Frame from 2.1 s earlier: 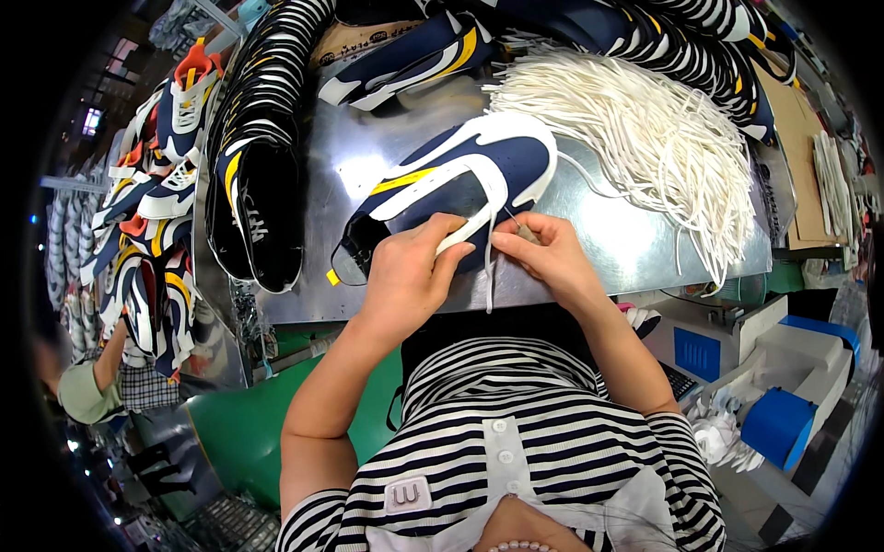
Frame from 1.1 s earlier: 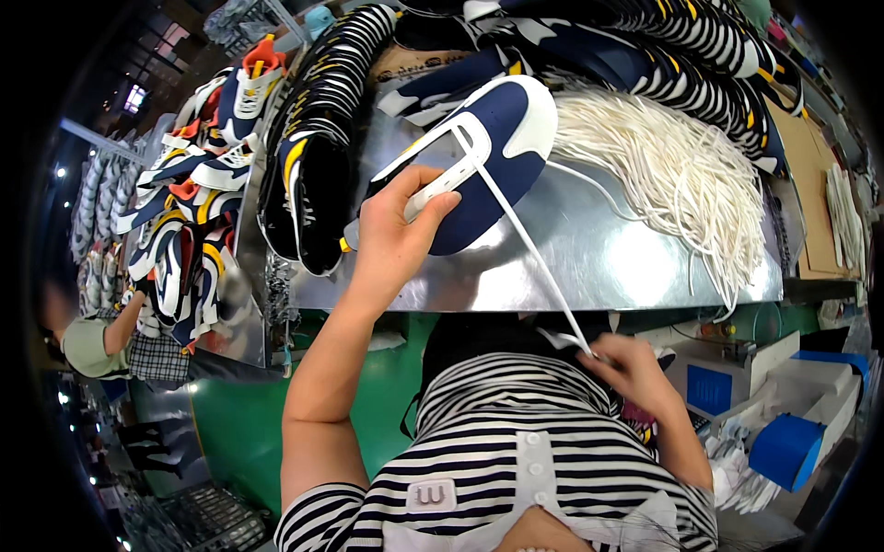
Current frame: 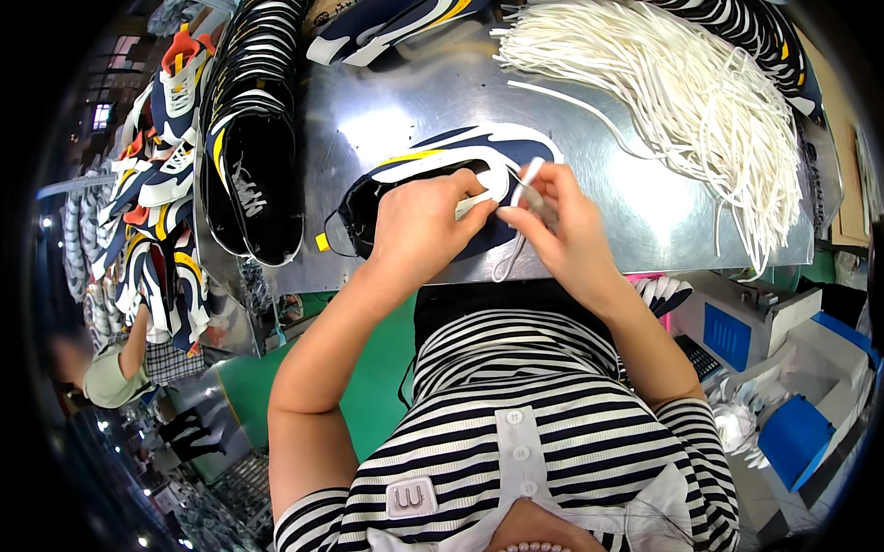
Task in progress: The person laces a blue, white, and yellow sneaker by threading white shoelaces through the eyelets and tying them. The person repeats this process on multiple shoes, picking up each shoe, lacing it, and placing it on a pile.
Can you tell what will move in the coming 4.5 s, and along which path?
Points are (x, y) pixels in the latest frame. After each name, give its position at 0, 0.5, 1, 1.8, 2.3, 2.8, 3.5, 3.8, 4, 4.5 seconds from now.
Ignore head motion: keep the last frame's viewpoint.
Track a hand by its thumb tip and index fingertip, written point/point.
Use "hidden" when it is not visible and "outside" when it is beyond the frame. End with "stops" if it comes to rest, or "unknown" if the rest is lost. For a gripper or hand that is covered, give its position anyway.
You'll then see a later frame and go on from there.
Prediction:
navy, white and yellow sneaker upper: (449, 168) (444, 174) (443, 175) (432, 214) (415, 226) (449, 232) (480, 213) (470, 185) (485, 184) (469, 187)
white shoelace: (517, 228) (516, 220) (521, 216) (520, 262) (517, 267) (515, 253) (337, 197) (430, 229) (491, 198) (525, 206)
lacing hook tool: (540, 206) (537, 201) (542, 228) (643, 233) (584, 187) (594, 192) (644, 186) (607, 175) (650, 181) (559, 171)
left hand: (488, 207)/(472, 197) (493, 208)/(487, 202) (494, 213)/(478, 195) (477, 254)/(480, 236) (494, 245)/(502, 252) (458, 221)/(459, 213) (187, 224)/(186, 225) (359, 243)/(358, 231) (404, 156)/(403, 146) (467, 187)/(465, 198)
right hand: (506, 210)/(520, 186) (509, 200)/(512, 187) (526, 228)/(532, 214) (602, 242)/(616, 216) (533, 211)/(561, 158) (554, 202)/(575, 171) (601, 192)/(616, 168) (568, 189)/(594, 150) (608, 167)/(624, 149) (525, 171)/(526, 148)

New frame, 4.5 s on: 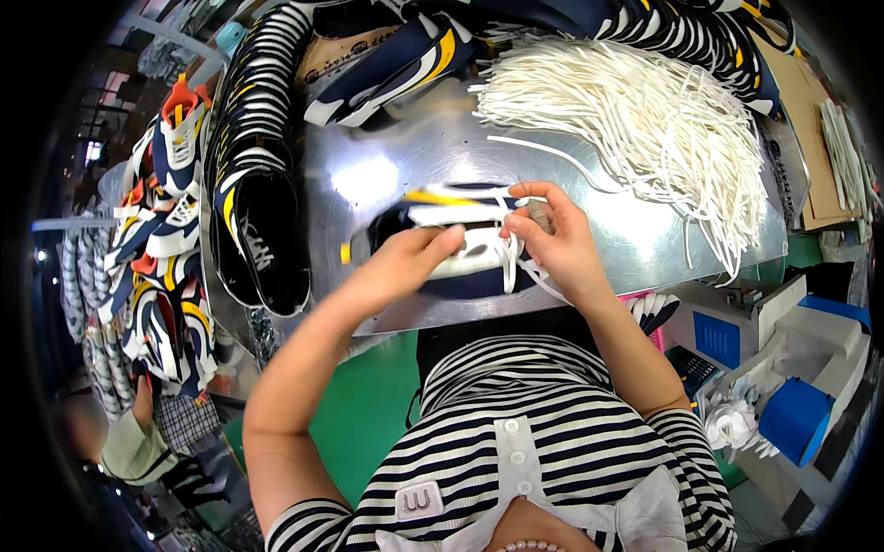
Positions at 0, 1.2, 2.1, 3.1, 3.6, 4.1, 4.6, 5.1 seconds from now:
navy, white and yellow sneaker upper: (463, 237) (464, 242) (465, 248) (460, 263) (463, 266) (459, 262) (449, 278) (437, 281)
white shoelace: (511, 248) (513, 275) (515, 280) (493, 274) (491, 273) (479, 277) (483, 310) (475, 292)
lacing hook tool: (539, 215) (544, 256) (516, 209) (523, 212) (518, 302) (500, 292) (491, 286) (488, 255)
left hand: (460, 236)/(458, 245) (492, 249)/(487, 234) (493, 255)/(484, 235) (473, 303)/(463, 294) (475, 298)/(455, 288) (472, 304)/(464, 282) (478, 322)/(466, 313) (464, 287)/(419, 249)
right hand: (509, 218)/(508, 197) (522, 254)/(527, 245) (507, 215)/(504, 201) (516, 215)/(513, 198) (504, 304)/(508, 281) (491, 301)/(499, 280) (479, 300)/(470, 283) (463, 262)/(463, 248)

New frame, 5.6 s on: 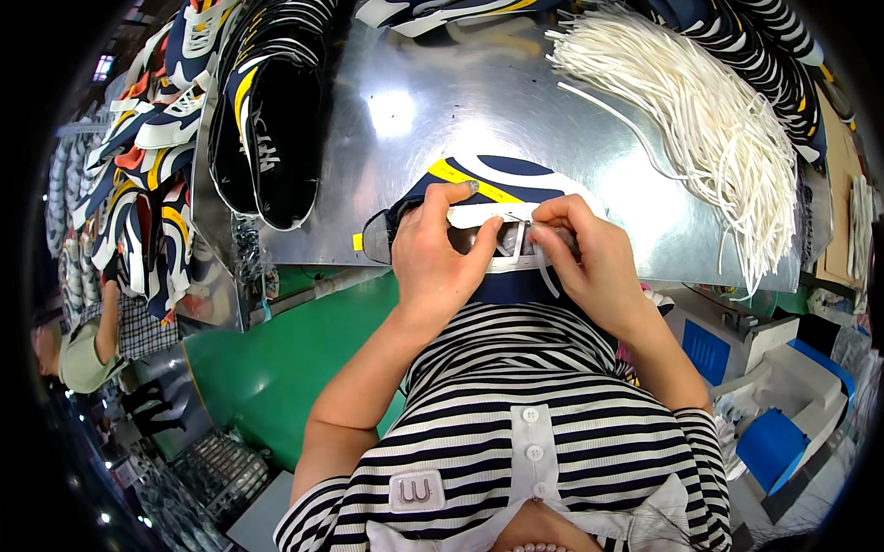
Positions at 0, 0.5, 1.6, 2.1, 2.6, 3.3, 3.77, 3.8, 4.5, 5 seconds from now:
navy, white and yellow sneaker upper: (481, 214) (480, 217) (482, 235) (491, 168) (500, 124) (520, 159) (512, 164) (511, 163) (521, 170) (515, 184)
white shoelace: (522, 241) (513, 238) (505, 254) (529, 176) (541, 157) (568, 212) (563, 182) (561, 180) (565, 181) (547, 199)
lacing hook tool: (557, 233) (528, 211) (533, 290) (593, 267) (605, 213) (597, 279) (593, 161) (591, 158) (585, 246) (560, 240)
left hand: (489, 220)/(460, 196) (481, 235)/(467, 198) (479, 288)/(473, 258) (507, 207)/(496, 182) (526, 211)/(526, 205) (533, 209)/(534, 184) (538, 215)/(524, 197) (538, 215)/(522, 198) (546, 224)/(527, 203) (522, 241)/(519, 226)
right hand: (537, 233)/(542, 216) (516, 220)/(523, 201) (515, 299)/(530, 280) (563, 268)/(572, 257) (569, 210)/(570, 193) (554, 279)/(551, 262) (569, 159)/(574, 139) (567, 159)/(574, 136) (570, 242)/(579, 235) (538, 248)/(556, 230)

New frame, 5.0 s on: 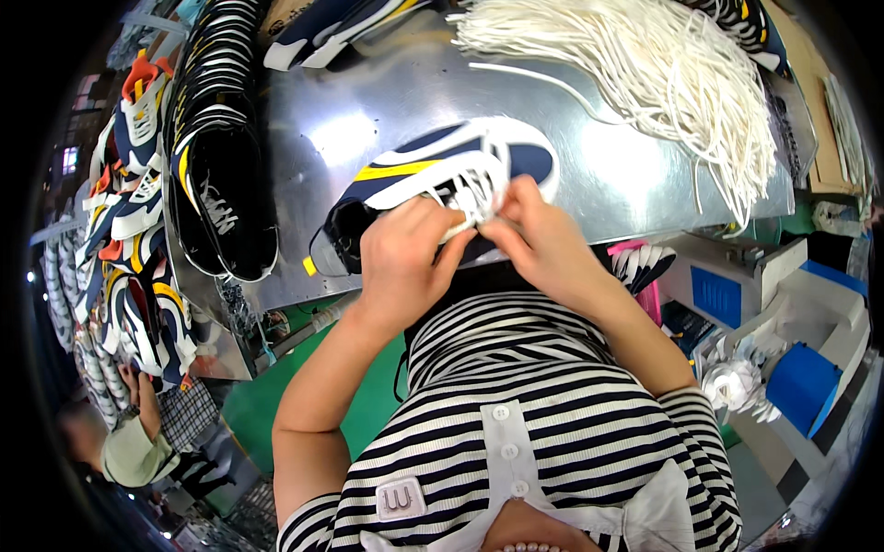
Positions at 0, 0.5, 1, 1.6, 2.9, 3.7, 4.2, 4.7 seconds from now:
navy, white and yellow sneaker upper: (442, 182) (426, 202) (423, 203) (430, 221) (442, 222) (449, 213) (452, 199) (441, 206)
white shoelace: (479, 186) (461, 249) (464, 236) (459, 227) (466, 237) (469, 213) (447, 219) (473, 206)
lacing hook tool: (508, 224) (497, 209) (485, 192) (493, 180) (504, 217) (525, 205) (514, 223) (505, 239)
left hand: (466, 236)/(456, 223) (443, 243)/(446, 233) (452, 248)/(454, 236) (435, 212)/(391, 169) (448, 225)/(424, 183) (451, 222)/(431, 163) (433, 169)/(419, 149) (440, 252)/(424, 231)
right hand: (486, 238)/(502, 214) (473, 223)/(459, 203) (465, 209)/(456, 183) (457, 192)/(459, 175) (489, 224)/(485, 202) (497, 204)/(485, 186) (456, 295)/(445, 291) (477, 248)/(482, 235)

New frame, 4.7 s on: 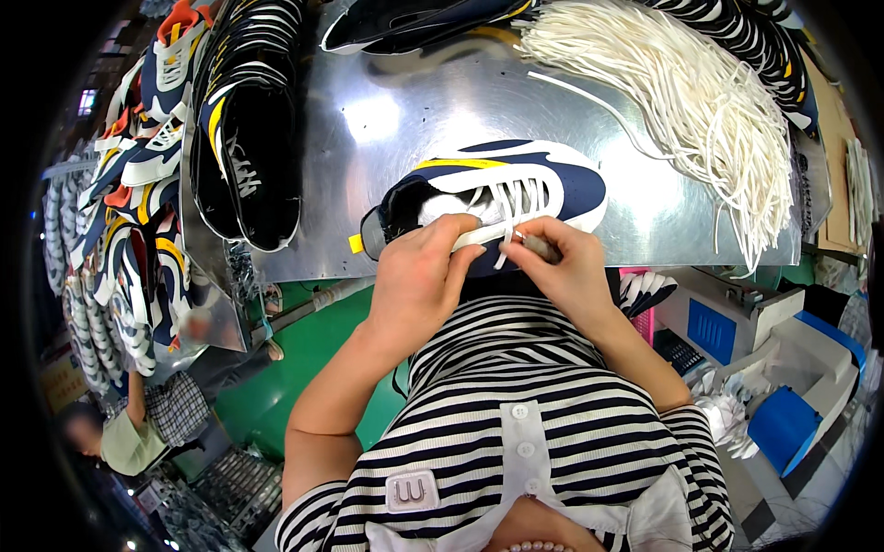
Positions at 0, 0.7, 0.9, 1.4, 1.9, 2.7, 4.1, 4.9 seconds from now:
navy, white and yellow sneaker upper: (486, 204) (480, 197) (484, 193) (483, 205) (485, 221) (257, 183) (266, 149) (260, 157)
white shoelace: (511, 210) (509, 192) (256, 169) stops
lacing hook tool: (537, 247) (547, 244) (541, 249) (597, 199) (582, 164) (573, 187) (565, 165) (558, 136)
left hand: (477, 250)/(466, 226) (490, 234)/(470, 217) (493, 239)/(480, 216) (497, 259)/(496, 235) (446, 281)/(443, 256) (291, 136)/(266, 157) (316, 90)/(280, 88) (358, 105)/(314, 74)
right hand: (509, 251)/(515, 239) (519, 239)/(530, 223) (520, 244)/(532, 242) (567, 198)/(569, 187) (565, 164)/(568, 151) (548, 192)/(551, 180) (540, 166)/(548, 157) (537, 141)/(538, 131)

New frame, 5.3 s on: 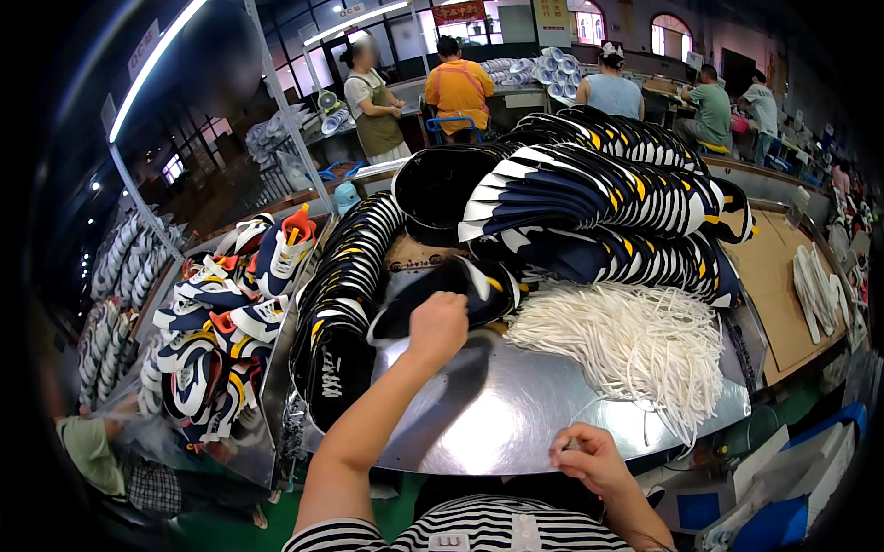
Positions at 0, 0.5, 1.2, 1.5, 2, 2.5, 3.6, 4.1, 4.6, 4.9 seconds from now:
lacing hook tool: (572, 444) (452, 477) (528, 414) (531, 424) (532, 439) (526, 441) (542, 395) (537, 390) (514, 428) (513, 428)
navy, white and yellow sneaker upper: (445, 297) (465, 411) (469, 418) (480, 407) (471, 420) (464, 429) (460, 421) (455, 404) (464, 396) (465, 386)
white shoelace: (587, 407) (545, 451) (510, 458) (509, 456) (511, 441) (489, 460) (493, 462) (500, 464) (503, 457) (498, 427)
left hand: (461, 314)/(458, 309) (424, 432)/(430, 435) (492, 392)/(506, 409) (492, 401)/(506, 407) (489, 428)/(490, 423) (488, 442)/(490, 429) (475, 436)/(475, 427) (466, 411)/(466, 399) (473, 429)/(468, 421) (470, 421)/(465, 413)
right hand: (550, 460)/(546, 450) (442, 496)/(434, 487) (510, 416)/(520, 403) (510, 422)/(521, 410) (509, 437)/(518, 427) (508, 439)/(513, 433) (512, 406)/(523, 393) (511, 392)/(522, 385) (497, 428)/(490, 430) (499, 433)/(495, 441)

